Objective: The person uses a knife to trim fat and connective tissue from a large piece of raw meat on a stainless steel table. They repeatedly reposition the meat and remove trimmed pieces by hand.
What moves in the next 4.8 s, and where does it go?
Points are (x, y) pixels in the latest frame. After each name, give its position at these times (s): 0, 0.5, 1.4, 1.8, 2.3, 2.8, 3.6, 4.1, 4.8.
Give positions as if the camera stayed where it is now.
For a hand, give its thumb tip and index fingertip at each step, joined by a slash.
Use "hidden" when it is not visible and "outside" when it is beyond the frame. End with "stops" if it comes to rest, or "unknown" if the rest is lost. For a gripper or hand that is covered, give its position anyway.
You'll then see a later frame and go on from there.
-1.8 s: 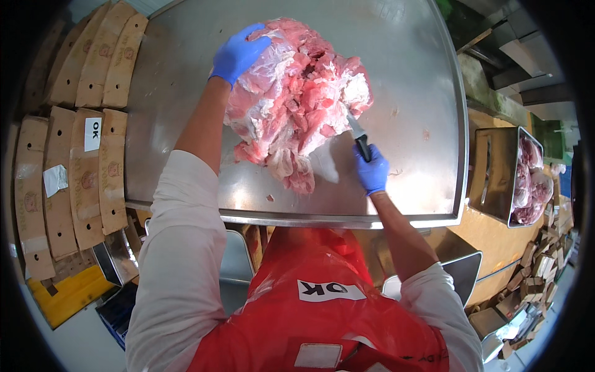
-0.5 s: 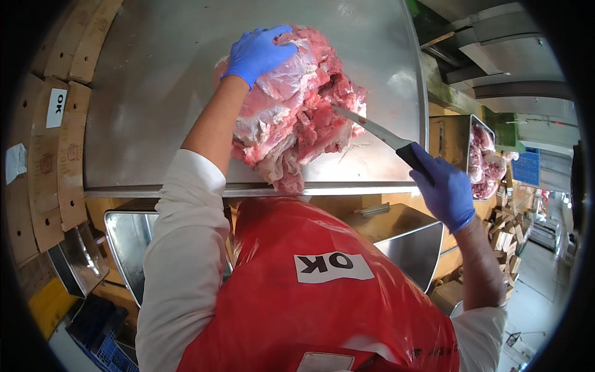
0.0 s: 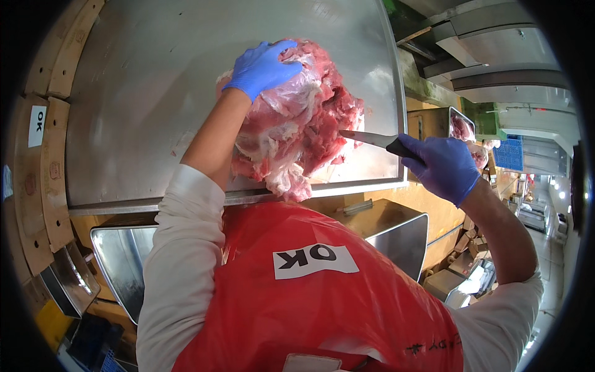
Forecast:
large piece of raw meat: (293, 116) (286, 109) (278, 108) (278, 107) (280, 109) (276, 105) (280, 108) (282, 110) (283, 99)
black-handled knife: (386, 142) (365, 143) (351, 148) (346, 144) (342, 145) (330, 146) (380, 124) (388, 114) (364, 114)
left hand: (298, 65)/(290, 43) (286, 63)/(277, 39) (274, 57)/(261, 36) (274, 52)/(261, 30) (266, 57)/(252, 37) (254, 50)/(244, 31) (246, 57)/(224, 40) (249, 69)/(231, 47) (255, 71)/(239, 46)
right hand: (407, 160)/(405, 139) (379, 165)/(385, 146) (356, 165)/(365, 148) (356, 164)/(362, 148) (345, 161)/(357, 156) (330, 159)/(340, 152) (397, 140)/(401, 129) (412, 136)/(418, 123) (384, 131)/(390, 123)

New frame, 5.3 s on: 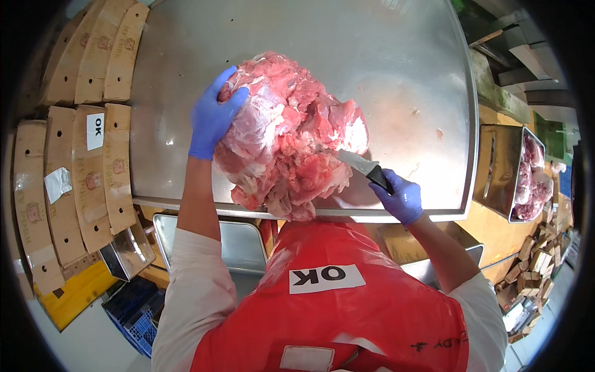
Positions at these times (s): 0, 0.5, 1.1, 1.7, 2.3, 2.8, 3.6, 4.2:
large piece of raw meat: (286, 135) (271, 131) (303, 147) (331, 157) (326, 142) (325, 142) (333, 155) (322, 148)
black-handled knife: (366, 167) (351, 158) (435, 167) (388, 199) (374, 167) (371, 80) (395, 203) (357, 192)
left hand: (246, 90)/(233, 69) (241, 76)/(224, 60) (244, 119)/(221, 108) (334, 179)/(323, 148) (352, 176)/(345, 148) (348, 168)/(341, 141) (336, 181)/(329, 150) (333, 175)/(321, 151)
right hand: (372, 186)/(380, 172) (357, 176)/(366, 163) (453, 208)/(460, 188) (413, 241)/(402, 210) (392, 207)/(385, 175) (347, 68)/(364, 62) (419, 252)/(417, 218) (372, 234)/(369, 199)

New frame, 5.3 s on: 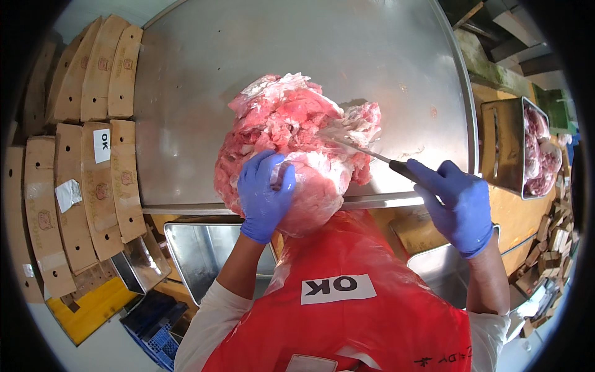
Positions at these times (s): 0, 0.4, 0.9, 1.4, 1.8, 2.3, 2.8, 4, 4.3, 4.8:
large piece of raw meat: (293, 149) (296, 154) (292, 158) (288, 156) (285, 158) (293, 138) (291, 138) (298, 137) (295, 141) (295, 148)
black-handled knife: (383, 159) (364, 167) (355, 156) (341, 157) (332, 159) (339, 158) (338, 168) (343, 169) (377, 187) (372, 138)
left hand: (289, 170)/(278, 157) (250, 153)/(226, 142) (265, 130)/(254, 120) (271, 127)/(256, 97) (275, 127)/(257, 98) (267, 102)/(231, 84) (255, 107)/(243, 99) (260, 112)/(249, 97) (259, 115)/(250, 98) (269, 115)/(263, 100)
right hand: (424, 190)/(414, 164) (406, 195)/(389, 172) (407, 180)/(381, 152) (398, 180)/(376, 154) (362, 163)/(360, 162) (355, 181)/(353, 159) (344, 203)/(347, 177) (357, 210)/(353, 189) (398, 224)/(398, 198) (405, 147)/(401, 142)

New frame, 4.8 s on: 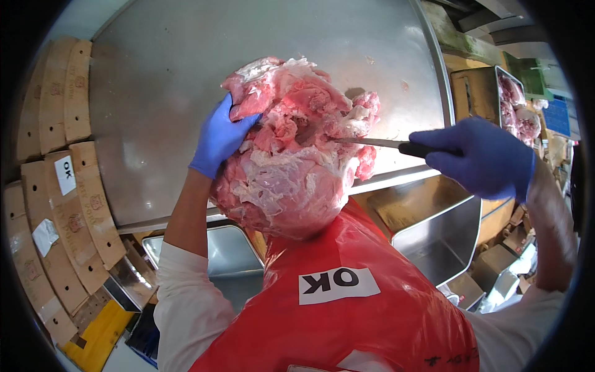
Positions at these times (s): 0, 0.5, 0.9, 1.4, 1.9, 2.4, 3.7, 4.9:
large piece of raw meat: (290, 147) (289, 143) (278, 138) (282, 137) (281, 136) (280, 136) (270, 137) (263, 145)
black-handled knife: (395, 144) (379, 163) (361, 163) (399, 156) (373, 161) (354, 158) (331, 166) (357, 192)
left hand: (257, 112)/(246, 93) (253, 112)/(233, 93) (233, 116)/(217, 102) (240, 109)/(224, 95) (240, 111)/(222, 95) (238, 109)/(217, 96) (222, 110)/(211, 95) (227, 110)/(221, 88)
right hand: (435, 158)/(422, 147) (396, 192)/(394, 165) (371, 195)/(373, 168) (436, 179)/(423, 154) (402, 191)/(394, 166) (365, 185)/(368, 158) (343, 199)/(348, 173) (388, 224)/(386, 194)

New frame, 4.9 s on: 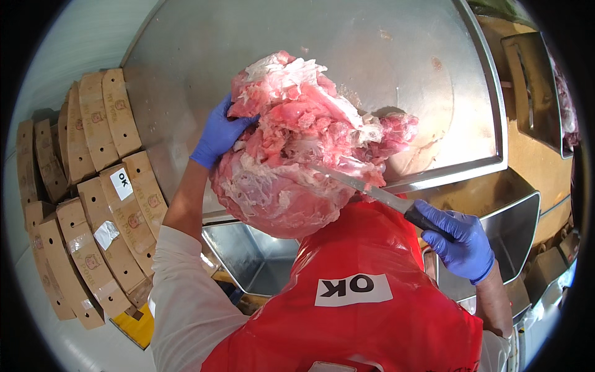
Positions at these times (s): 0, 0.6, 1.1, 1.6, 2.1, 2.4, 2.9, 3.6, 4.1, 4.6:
large piece of raw meat: (299, 144) (300, 146) (312, 152) (339, 157) (336, 152) (336, 151) (347, 112) (351, 107) (344, 116) (355, 111)
black-handled knife: (390, 200) (370, 183) (380, 191) (372, 239) (383, 206) (410, 203) (431, 172) (426, 152) (426, 140) (430, 154)
left hand: (256, 116)/(248, 92) (260, 119)/(250, 101) (284, 135)/(233, 110) (313, 152)/(283, 117) (326, 166)/(298, 131) (323, 164)/(296, 131) (325, 153)/(292, 123) (316, 142)/(281, 114) (322, 124)/(280, 89) (333, 115)/(330, 118)
right hand: (422, 238)/(422, 204) (416, 229)/(408, 188) (439, 245)/(419, 198) (404, 302)/(401, 270) (403, 257)/(408, 222) (429, 251)/(419, 213) (442, 203)/(441, 181) (448, 186)/(433, 161) (445, 172)/(436, 145) (441, 181)/(439, 153)

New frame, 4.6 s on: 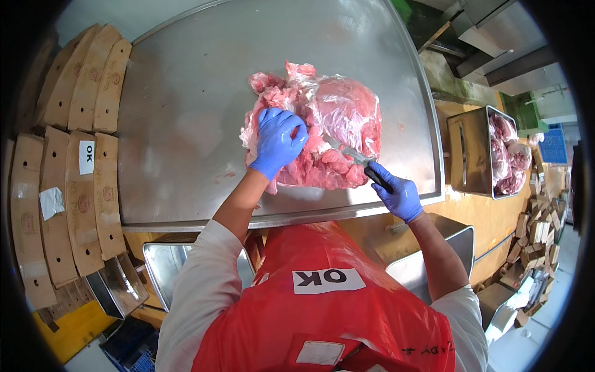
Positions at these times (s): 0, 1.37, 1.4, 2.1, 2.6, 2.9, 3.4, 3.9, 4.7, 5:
large piece of raw meat: (318, 127) (320, 143) (321, 142) (322, 138) (323, 137) (323, 131) (324, 133) (323, 128) (322, 133) (324, 136)
black-handled knife: (365, 165) (389, 210) (388, 216) (371, 202) (360, 196) (348, 179) (370, 173) (355, 179) (368, 185) (372, 177)
left hand: (303, 128)/(300, 129) (315, 144)/(312, 138) (315, 144)/(312, 138) (314, 145)/(312, 135) (310, 141)/(310, 136) (307, 133)/(306, 128) (310, 136)/(309, 133) (304, 129)/(301, 128) (305, 136)/(302, 133) (308, 139)/(306, 136)
right hand: (374, 185)/(372, 163) (392, 240)/(392, 221) (391, 244)/(395, 222) (382, 232)/(384, 208) (365, 224)/(370, 199) (348, 205)/(359, 183) (383, 198)/(379, 170) (360, 204)/(366, 180) (371, 212)/(378, 198) (383, 200)/(392, 186)

